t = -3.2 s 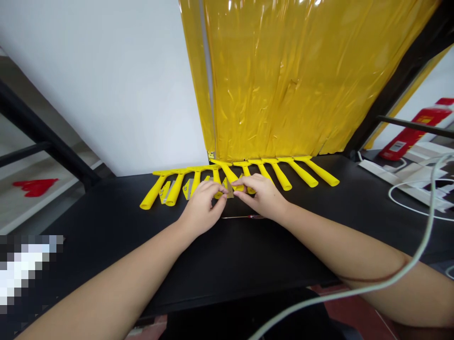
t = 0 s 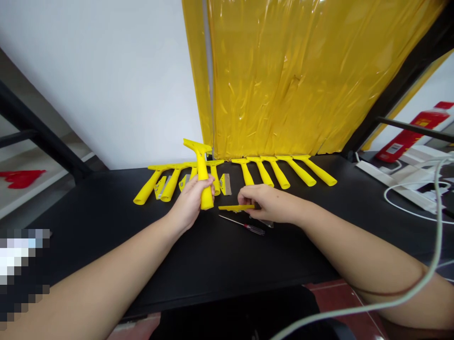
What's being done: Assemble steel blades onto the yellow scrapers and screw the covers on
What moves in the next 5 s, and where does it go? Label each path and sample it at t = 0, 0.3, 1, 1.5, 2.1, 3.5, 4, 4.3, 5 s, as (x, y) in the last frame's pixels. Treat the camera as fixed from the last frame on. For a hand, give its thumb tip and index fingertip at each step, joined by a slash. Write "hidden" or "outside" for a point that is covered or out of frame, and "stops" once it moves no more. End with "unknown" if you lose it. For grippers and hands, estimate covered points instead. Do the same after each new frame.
yellow scraper handle: (203, 172) (202, 172) (203, 173) (207, 175) (203, 201) (222, 203) (223, 207) (223, 206) (227, 207)
yellow blade cover: (236, 208) (237, 205) (246, 202) (259, 210) stops
steel blade: (265, 223) (265, 223) (265, 223) (252, 217) (251, 215) (252, 179) (257, 179) (249, 191) (248, 199)
left hand: (214, 179)/(213, 179) (214, 179)/(214, 180) (215, 180)/(214, 180) (216, 188)/(217, 182) (217, 181)/(219, 182) (231, 206)/(239, 196) (232, 210)/(240, 201) (232, 209)/(239, 201) (231, 213)/(247, 203)
right hand: (253, 210)/(247, 209) (251, 205)/(249, 207) (259, 205)/(250, 203) (259, 215)/(264, 213) (266, 221)/(257, 214) (248, 186)/(248, 182) (258, 175)/(251, 180) (246, 190)/(248, 182) (240, 198)/(247, 193)

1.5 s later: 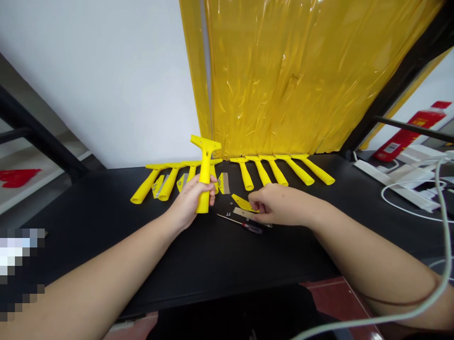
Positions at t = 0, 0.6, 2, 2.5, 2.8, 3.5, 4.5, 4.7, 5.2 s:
yellow scraper handle: (205, 174) (202, 200) (220, 202) (221, 206) stops
steel blade: (250, 215) (248, 213) (249, 178) (254, 177) (247, 190) (246, 197) (246, 199) (244, 197) (242, 196)
left hand: (214, 187)/(215, 181) (214, 180)/(217, 181) (229, 205)/(237, 195) (230, 209)/(238, 200) (230, 208)/(237, 200) (228, 212)/(245, 202) (228, 213)/(246, 201) (227, 211)/(242, 199) (227, 208)/(241, 192)
right hand: (257, 214)/(262, 212) (264, 220)/(256, 213) (246, 185)/(246, 181) (256, 173)/(249, 179) (244, 189)/(246, 181) (238, 197)/(245, 191) (236, 192)/(246, 191) (239, 198)/(244, 193) (241, 208)/(244, 200)

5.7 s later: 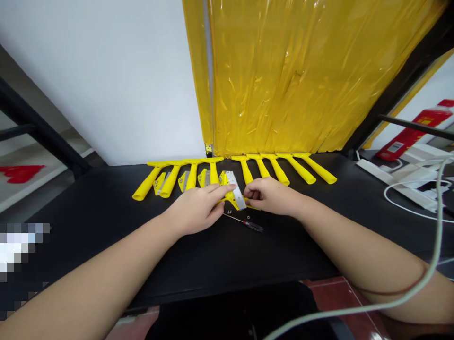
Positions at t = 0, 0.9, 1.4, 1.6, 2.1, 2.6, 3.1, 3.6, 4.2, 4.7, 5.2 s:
yellow blade cover: (248, 204) (255, 186) (250, 182) (243, 192) (239, 198) (239, 196) (240, 196) (240, 196) (237, 192) (231, 188) (239, 198)
steel blade: (236, 190) (238, 191) (240, 193) (239, 196) (247, 202) (247, 198) (246, 196) (246, 196) (244, 192) (236, 188) (246, 201)
left hand: (221, 202)/(235, 187) (223, 202)/(234, 191) (224, 203)/(232, 190) (223, 204)/(233, 189) (226, 207)/(237, 199) (227, 207)/(235, 199) (228, 205)/(237, 199) (227, 206)/(237, 199) (225, 203)/(236, 195) (220, 198)/(230, 192) (228, 207)/(238, 203)
right hand: (249, 202)/(247, 202) (259, 188)/(256, 187) (254, 181)/(258, 163) (246, 190)/(251, 177) (237, 195)/(247, 188) (240, 193)/(245, 186) (238, 192)/(243, 186) (235, 193)/(243, 190) (238, 192)/(243, 195) (252, 218)/(249, 221) (241, 190)/(244, 189)

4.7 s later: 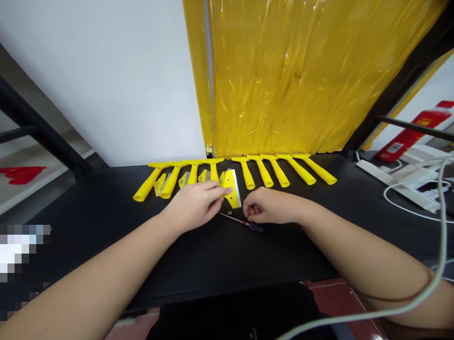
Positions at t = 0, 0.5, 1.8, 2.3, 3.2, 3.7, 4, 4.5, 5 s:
yellow scraper handle: (219, 195) (226, 204) (218, 193) (217, 194) (220, 194) (223, 195) (223, 196) (216, 190) (199, 197)
yellow blade cover: (231, 189) (239, 199) (230, 185) (230, 187) (233, 186) (235, 189) (236, 190) (233, 186) (218, 168)
steel blade: (237, 189) (246, 202) (237, 185) (236, 186) (238, 183) (241, 187) (241, 189) (239, 184) (220, 161)
left hand: (221, 199)/(230, 192) (228, 208)/(238, 204) (220, 197)/(227, 191) (219, 198)/(226, 192) (224, 200)/(230, 194) (224, 201)/(234, 192) (223, 202)/(236, 195) (221, 197)/(231, 196) (214, 176)/(205, 171)
right hand: (253, 218)/(250, 222) (242, 191)/(244, 190) (240, 205)/(239, 208) (243, 204)/(244, 205) (231, 203)/(242, 188) (232, 197)/(240, 191) (232, 198)/(243, 192) (237, 184)/(240, 193) (229, 213)/(226, 217)

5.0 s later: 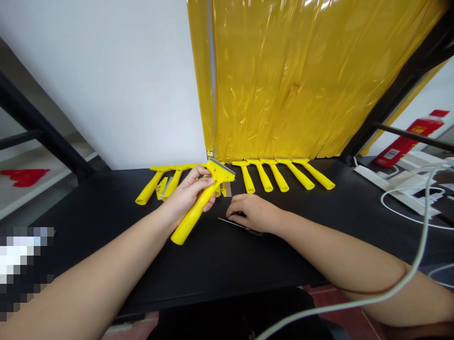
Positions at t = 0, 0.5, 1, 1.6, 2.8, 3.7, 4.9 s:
yellow scraper handle: (201, 202) (201, 205) (203, 207) (209, 213) (203, 204) (204, 205) (205, 207)
yellow blade cover: (220, 174) (223, 177) (225, 179) (228, 184) (214, 174) stops
steel blade: (222, 166) (226, 171) (227, 173) (230, 175) (216, 167) stops
small red-handled screwdriver: (243, 228) (243, 228) (243, 228) (243, 228) (249, 186) (250, 180) (251, 179)
small screw: (232, 212) (235, 207) (239, 202) (239, 190) (222, 176) stops
left hand: (215, 181)/(207, 176) (216, 184)/(209, 177) (218, 186)/(210, 180) (225, 191)/(217, 187) (215, 181)/(205, 178) stops
right hand: (230, 217)/(226, 221) (231, 219)/(227, 223) (238, 208)/(241, 207) (241, 192)/(241, 192) (255, 195)/(259, 195) (255, 179)/(253, 185) (252, 181)/(254, 185)

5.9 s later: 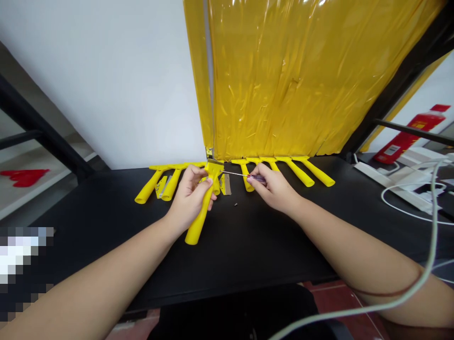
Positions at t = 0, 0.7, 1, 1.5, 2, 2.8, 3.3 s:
yellow scraper handle: (204, 202) (202, 199) (201, 199) (202, 203) (211, 221) (211, 223) (209, 210)
yellow blade cover: (214, 170) (212, 167) (210, 169) (219, 177) (238, 199) (236, 196) (225, 180)
steel blade: (216, 162) (214, 160) (212, 163) (222, 171) (236, 186) (231, 179) (227, 174)
small red-handled screwdriver: (248, 176) (244, 193) (238, 202) (248, 203) (254, 194) (251, 190) (250, 183)
small screw: (236, 203) (236, 203) (237, 203) (239, 202) (238, 194) hidden hidden
left hand: (214, 180)/(203, 179) (212, 177)/(203, 174) (209, 176)/(202, 174) (217, 180)/(209, 179) (233, 200)/(230, 201) (236, 205)/(229, 201) (224, 188)/(217, 185)
right hand: (248, 182)/(252, 182) (246, 196)/(241, 200) (241, 207)/(234, 208) (241, 204)/(241, 205) (241, 197)/(238, 197) (235, 202)/(246, 195) (245, 190)/(248, 186)

